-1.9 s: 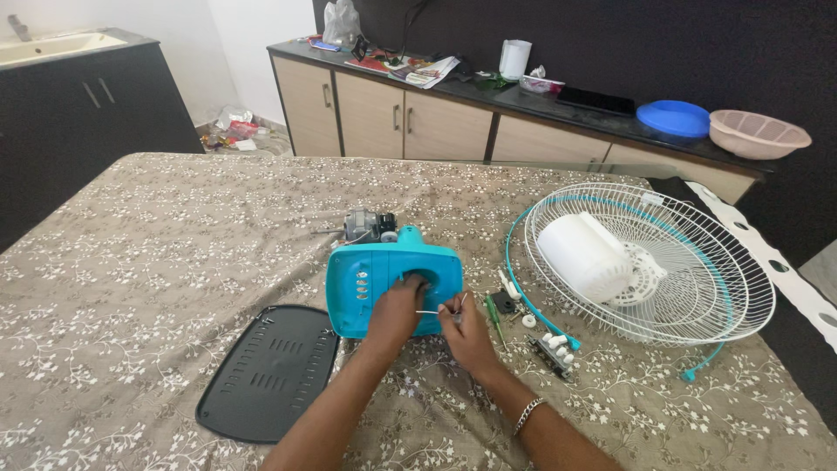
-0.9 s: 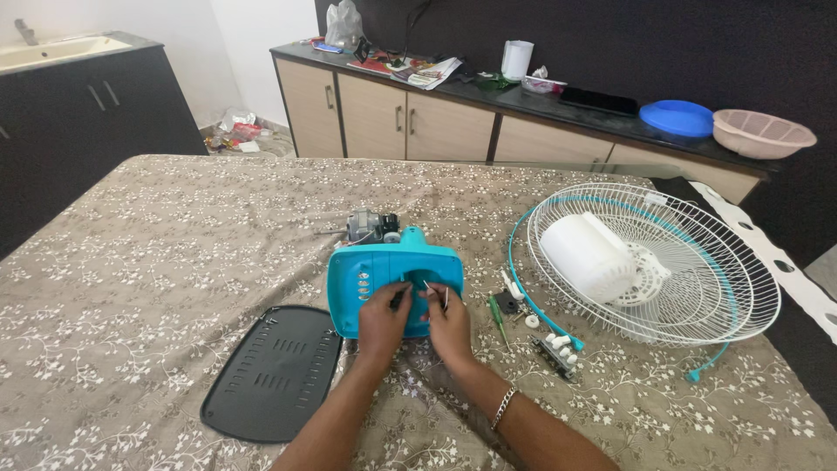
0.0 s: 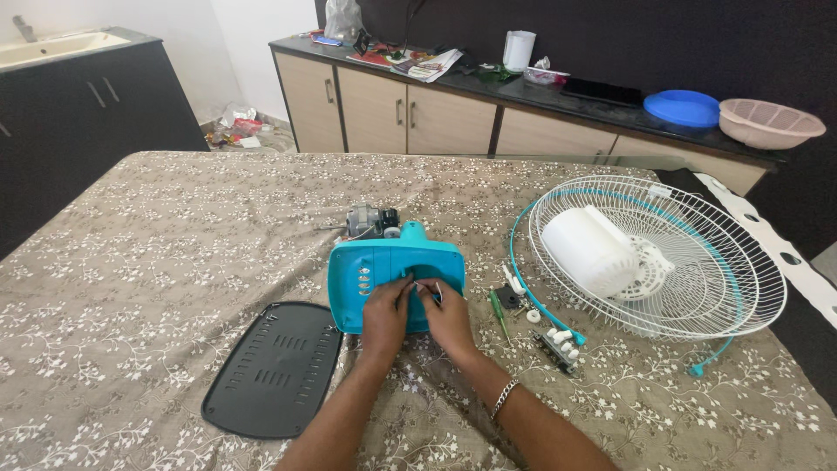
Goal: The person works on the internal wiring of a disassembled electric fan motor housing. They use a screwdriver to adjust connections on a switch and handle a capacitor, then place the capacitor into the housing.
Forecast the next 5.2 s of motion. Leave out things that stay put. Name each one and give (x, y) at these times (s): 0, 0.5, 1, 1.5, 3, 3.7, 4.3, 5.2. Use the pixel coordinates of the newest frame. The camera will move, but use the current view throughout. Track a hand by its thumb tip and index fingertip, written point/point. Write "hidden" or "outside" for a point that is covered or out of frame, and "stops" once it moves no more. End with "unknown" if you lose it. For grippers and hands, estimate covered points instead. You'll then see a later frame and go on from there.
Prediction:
left hand: (409, 288)/(409, 276) (404, 286)/(405, 281) (398, 288)/(402, 282) (396, 286)/(393, 276) (397, 282)/(393, 284) (395, 294)/(403, 283) stops

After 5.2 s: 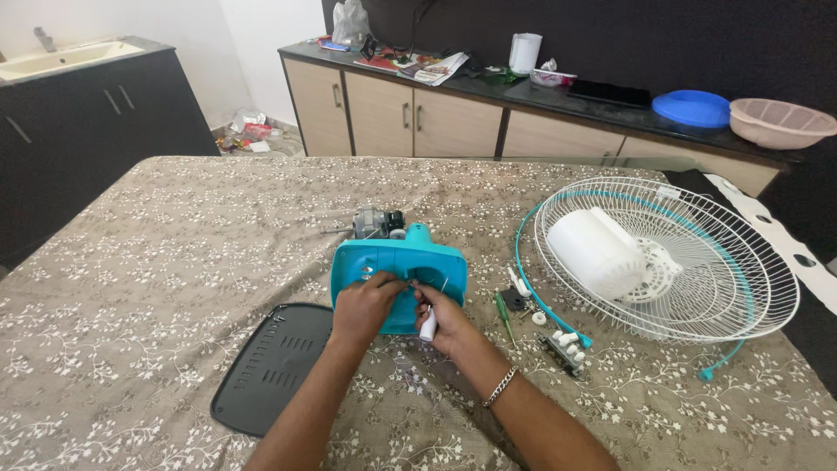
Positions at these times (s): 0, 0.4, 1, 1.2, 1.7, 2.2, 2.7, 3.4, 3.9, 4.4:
white capacitor with wires: (428, 327) (430, 327) (425, 328) (423, 330) (427, 332) (430, 333) (432, 336) (433, 340) (435, 356) (429, 339)
left hand: (397, 290)/(404, 284) (392, 293)/(405, 283) (401, 287)/(403, 282) (400, 287)/(401, 280) (403, 282)/(401, 279) (359, 267)/(342, 261) (353, 274)/(331, 269) (422, 293)/(420, 282) (416, 288)/(409, 279) (357, 260)/(336, 230)
right hand: (418, 284)/(418, 290) (422, 284)/(419, 287) (418, 283)/(415, 282) (416, 285)/(412, 285) (413, 312)/(428, 279) (420, 339)/(431, 322) (416, 345)/(430, 315) (422, 350)/(430, 323) (425, 332)/(437, 312) (457, 285)/(468, 264)

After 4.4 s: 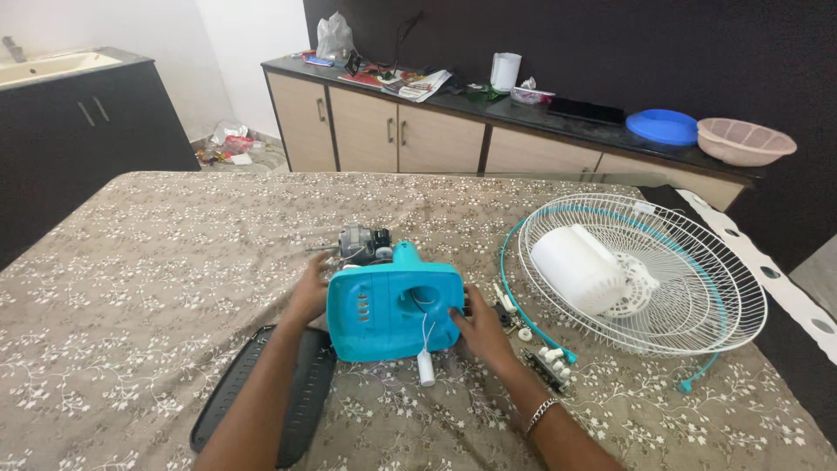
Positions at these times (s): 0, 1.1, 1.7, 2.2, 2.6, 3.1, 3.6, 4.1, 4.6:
teal plastic fan base: (395, 307) (392, 320) (386, 317) (404, 326) stops
grey metal fan motor: (362, 243) (346, 230) (365, 245) (365, 245) (365, 245) (365, 245) (350, 238) (369, 234) (370, 218)
left hand: (344, 282)/(322, 252) (323, 263)/(311, 242) (337, 320)/(332, 333) (358, 314)/(317, 288) (367, 317)/(350, 311) (375, 332)/(358, 321) (334, 262)/(334, 236) (363, 254)/(381, 228) (371, 227)/(371, 209)
right hand: (447, 308)/(457, 286) (442, 306)/(448, 285) (447, 308)/(453, 289) (458, 310)/(480, 291) (440, 323)/(425, 304) (413, 310)/(412, 298) (419, 317)/(413, 306) (423, 320)/(417, 311) (427, 321)/(422, 314)

